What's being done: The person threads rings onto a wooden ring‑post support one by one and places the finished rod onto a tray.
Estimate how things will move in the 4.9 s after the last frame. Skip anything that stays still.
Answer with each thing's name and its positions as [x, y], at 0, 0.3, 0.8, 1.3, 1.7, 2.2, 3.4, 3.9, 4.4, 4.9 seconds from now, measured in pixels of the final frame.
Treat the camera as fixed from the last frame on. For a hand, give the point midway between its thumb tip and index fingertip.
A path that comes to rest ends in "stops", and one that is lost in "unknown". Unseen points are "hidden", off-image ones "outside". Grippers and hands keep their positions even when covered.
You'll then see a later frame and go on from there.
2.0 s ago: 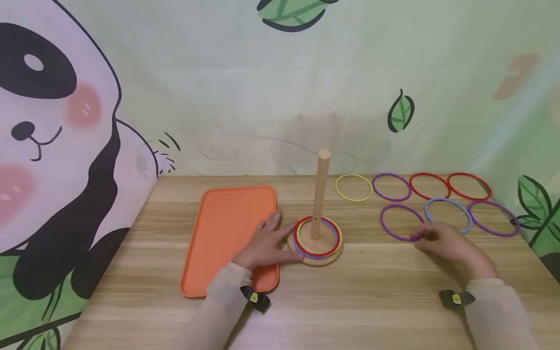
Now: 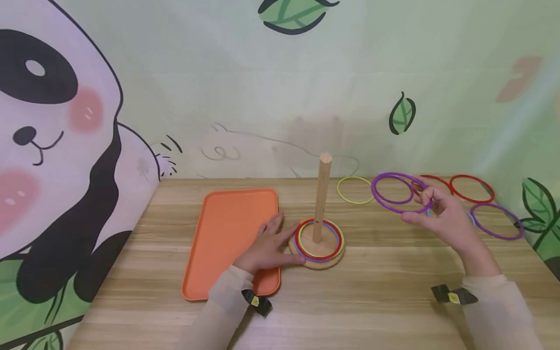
purple ring: [402, 193] [401, 186] [399, 172] [396, 161] [393, 148] [383, 141] [348, 157] [344, 168] [342, 179] [339, 188]
right hand: [401, 209] [400, 202] [400, 192] [399, 182] [397, 171] [388, 165] [360, 180] [355, 191] [352, 198] [349, 208]

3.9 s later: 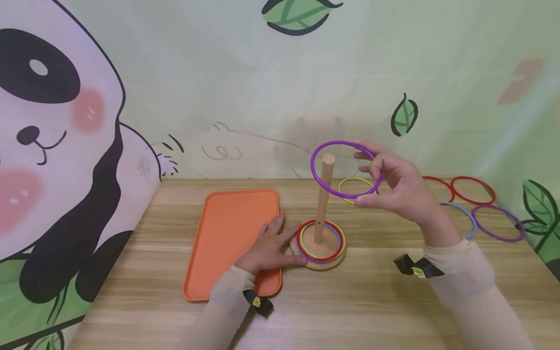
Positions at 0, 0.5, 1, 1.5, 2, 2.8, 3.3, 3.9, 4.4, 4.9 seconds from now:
purple ring: [347, 169] [345, 179] [341, 189] [337, 199] [337, 210] [337, 222] [337, 224] [334, 228] [331, 231] [327, 233]
right hand: [357, 191] [354, 199] [352, 208] [349, 216] [347, 225] [345, 235] [345, 238] [342, 239] [338, 242] [334, 246]

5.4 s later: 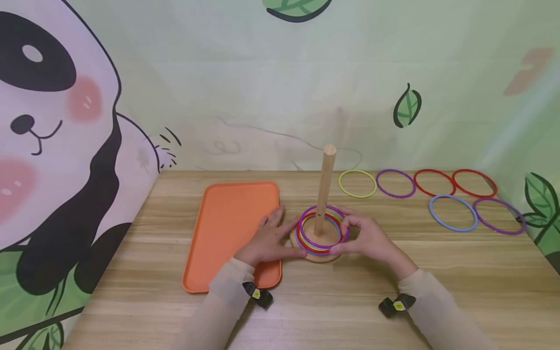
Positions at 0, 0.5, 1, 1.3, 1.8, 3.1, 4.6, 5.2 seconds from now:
yellow ring: [358, 184] [358, 184] [358, 184] [358, 184] [358, 184] [359, 198] [373, 183] [375, 177]
right hand: [331, 239] [327, 239] [324, 242] [319, 238] [348, 205] [353, 212] [371, 197] [373, 191]

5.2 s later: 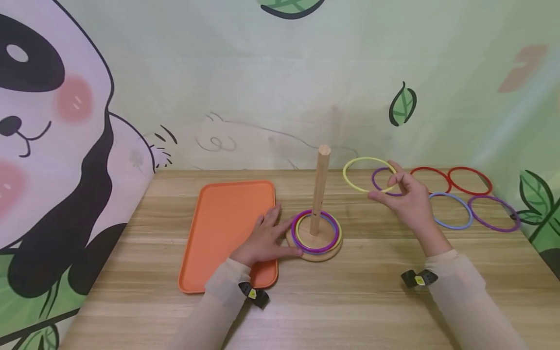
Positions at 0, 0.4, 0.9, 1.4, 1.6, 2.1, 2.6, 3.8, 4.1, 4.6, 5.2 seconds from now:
yellow ring: [370, 176] [369, 172] [370, 167] [369, 161] [368, 158] [365, 155] [366, 147] [353, 136] [348, 138] [339, 147] [336, 161]
right hand: [369, 190] [369, 186] [369, 182] [369, 177] [368, 176] [366, 172] [368, 167] [357, 158] [352, 162] [345, 171] [341, 184]

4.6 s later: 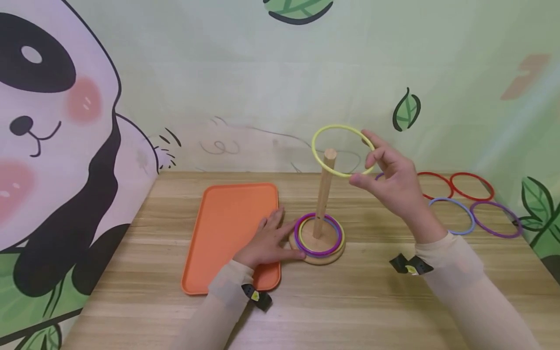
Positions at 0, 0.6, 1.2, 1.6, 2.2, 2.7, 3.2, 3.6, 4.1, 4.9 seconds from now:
yellow ring: [345, 151] [341, 165] [340, 175] [335, 179] [332, 185] [333, 187] [334, 185] [330, 190] [329, 192] [327, 196]
right hand: [350, 175] [346, 187] [344, 199] [340, 200] [334, 205] [336, 207] [336, 206] [331, 208] stops

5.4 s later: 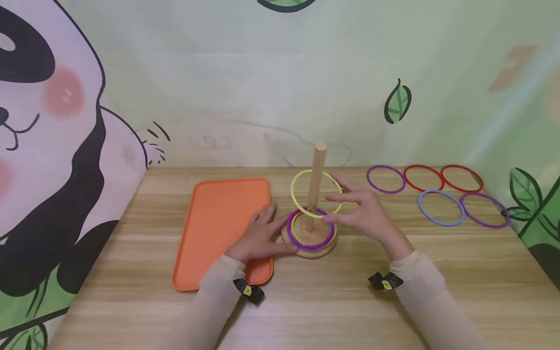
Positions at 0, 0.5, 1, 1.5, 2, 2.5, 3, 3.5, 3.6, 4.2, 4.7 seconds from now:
yellow ring: [317, 193] [315, 200] [314, 208] [310, 221] stops
purple ring: [386, 179] [386, 179] [386, 179] [386, 179] [386, 179] [386, 179] [386, 179] [386, 179] [386, 179] [378, 189] [380, 192]
right hand: [319, 206] [318, 212] [318, 220] [315, 230] [315, 233] [311, 223] [334, 196] [372, 188] [369, 191] [368, 200] [368, 204]

